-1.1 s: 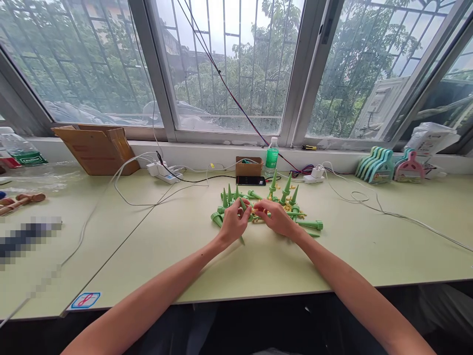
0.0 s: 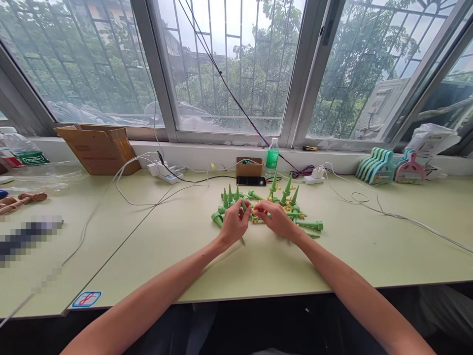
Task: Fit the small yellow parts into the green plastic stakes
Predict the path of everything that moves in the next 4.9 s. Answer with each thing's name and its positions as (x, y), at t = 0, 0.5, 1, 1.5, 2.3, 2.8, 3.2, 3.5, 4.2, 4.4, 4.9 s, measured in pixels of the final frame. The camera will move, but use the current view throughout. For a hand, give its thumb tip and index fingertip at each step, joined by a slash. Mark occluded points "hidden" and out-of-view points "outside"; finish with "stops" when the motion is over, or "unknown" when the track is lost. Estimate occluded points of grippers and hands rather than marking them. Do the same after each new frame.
right hand: (256, 212)/(254, 213) (256, 212)/(256, 216) (256, 210)/(264, 220) (254, 214)/(254, 217) (255, 214)/(252, 211) (256, 212)/(259, 218) (255, 213)/(254, 212) stops

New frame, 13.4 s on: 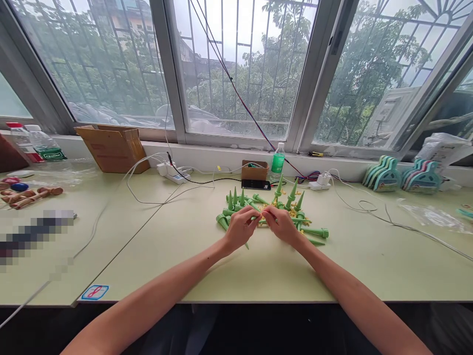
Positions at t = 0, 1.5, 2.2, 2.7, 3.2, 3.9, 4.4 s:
left hand: (261, 218)/(263, 219) (261, 212)/(257, 213) stops

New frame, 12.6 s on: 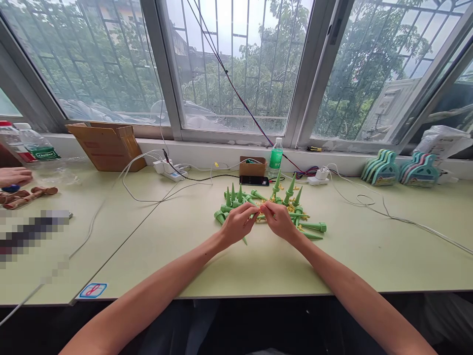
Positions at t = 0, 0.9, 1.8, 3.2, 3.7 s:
right hand: (262, 207)/(267, 218) (261, 207)/(270, 220) (260, 207)/(264, 222) (258, 209)/(259, 212) (255, 213)/(255, 216)

